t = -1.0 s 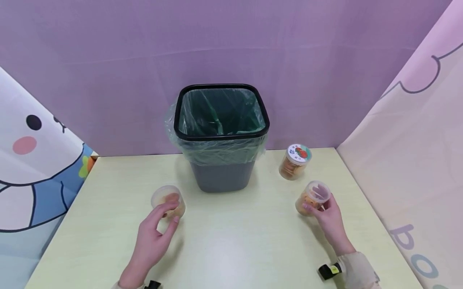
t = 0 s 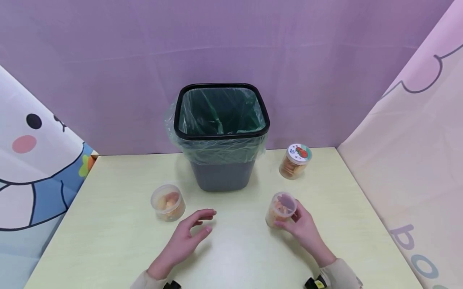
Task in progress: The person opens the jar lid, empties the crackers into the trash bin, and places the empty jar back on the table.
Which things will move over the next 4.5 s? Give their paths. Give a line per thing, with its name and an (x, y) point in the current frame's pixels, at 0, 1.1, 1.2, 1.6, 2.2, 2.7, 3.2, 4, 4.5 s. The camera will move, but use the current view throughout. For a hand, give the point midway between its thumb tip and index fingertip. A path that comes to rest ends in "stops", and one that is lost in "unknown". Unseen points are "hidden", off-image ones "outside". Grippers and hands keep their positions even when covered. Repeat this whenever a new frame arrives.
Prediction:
clear plastic jar: (280, 211) (241, 225) (241, 225) (242, 223) (238, 215) (237, 213) (236, 215) (234, 218) (237, 228)
clear round jar lid: (284, 204) (250, 215) (252, 214) (255, 211) (254, 199) (256, 200) (255, 200) (252, 203) (254, 209)
bunch of round crackers: (278, 214) (238, 228) (238, 228) (238, 226) (234, 219) (232, 217) (233, 220) (230, 222) (233, 233)
left hand: (211, 221) (235, 228) (235, 230) (235, 236) (230, 226) (229, 225) (230, 230) (227, 234) (229, 242)
right hand: (277, 210) (240, 223) (241, 222) (242, 220) (248, 210) (255, 200) (249, 198) (249, 201) (250, 209)

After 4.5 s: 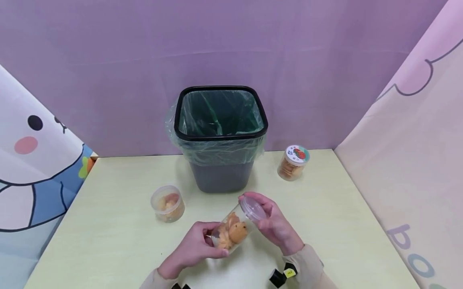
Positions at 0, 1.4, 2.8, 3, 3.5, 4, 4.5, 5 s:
clear plastic jar: (236, 227) (234, 214) (233, 219) (230, 214) (231, 212) (233, 213) (237, 220) (235, 218)
clear round jar lid: (252, 209) (252, 198) (248, 201) (244, 195) (249, 194) (252, 195) (256, 197) (260, 195)
bunch of round crackers: (232, 232) (228, 219) (228, 226) (226, 219) (226, 216) (229, 217) (232, 227) (230, 226)
left hand: (228, 242) (224, 226) (225, 233) (223, 227) (221, 222) (226, 226) (228, 236) (226, 235)
right hand: (249, 208) (249, 196) (249, 199) (248, 197) (246, 195) (247, 195) (251, 198) (255, 197)

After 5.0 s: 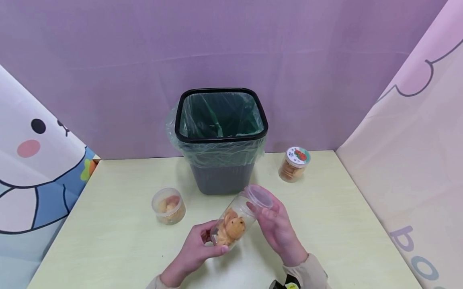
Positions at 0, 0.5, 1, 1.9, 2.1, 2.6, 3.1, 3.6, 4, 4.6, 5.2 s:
clear plastic jar: (235, 220) (232, 221) (227, 219) (224, 217) (225, 217) (225, 216) (223, 215) (215, 209) (200, 198) (179, 186) (167, 176)
clear round jar lid: (260, 197) (267, 195) (276, 195) (288, 198) (288, 204) (289, 207) stops
bunch of round crackers: (230, 228) (226, 228) (223, 226) (219, 224) (220, 224) (220, 223) (218, 222) (210, 217) (195, 206) (177, 192) (164, 182)
left hand: (227, 237) (223, 236) (220, 235) (217, 234) (217, 234) (218, 233) (216, 231) (207, 227) (193, 218) (175, 202) (163, 192)
right hand: (255, 199) (263, 197) (272, 197) (284, 199) (287, 202) (288, 207) (290, 205) (291, 199) (289, 181) (269, 139) (250, 114)

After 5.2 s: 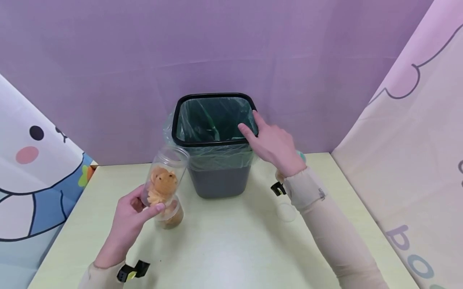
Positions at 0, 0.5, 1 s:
clear plastic jar: (165, 179) (155, 159) (155, 139)
bunch of round crackers: (162, 185) (151, 166) (151, 144)
left hand: (160, 195) (149, 176) (146, 152)

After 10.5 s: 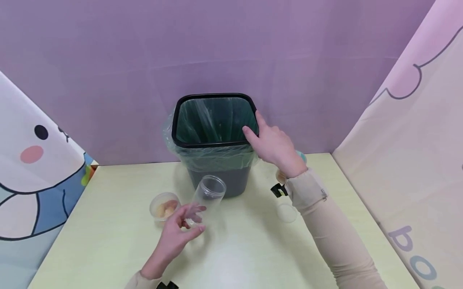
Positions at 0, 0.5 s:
clear plastic jar: (205, 200) (213, 207)
left hand: (200, 215) (209, 221)

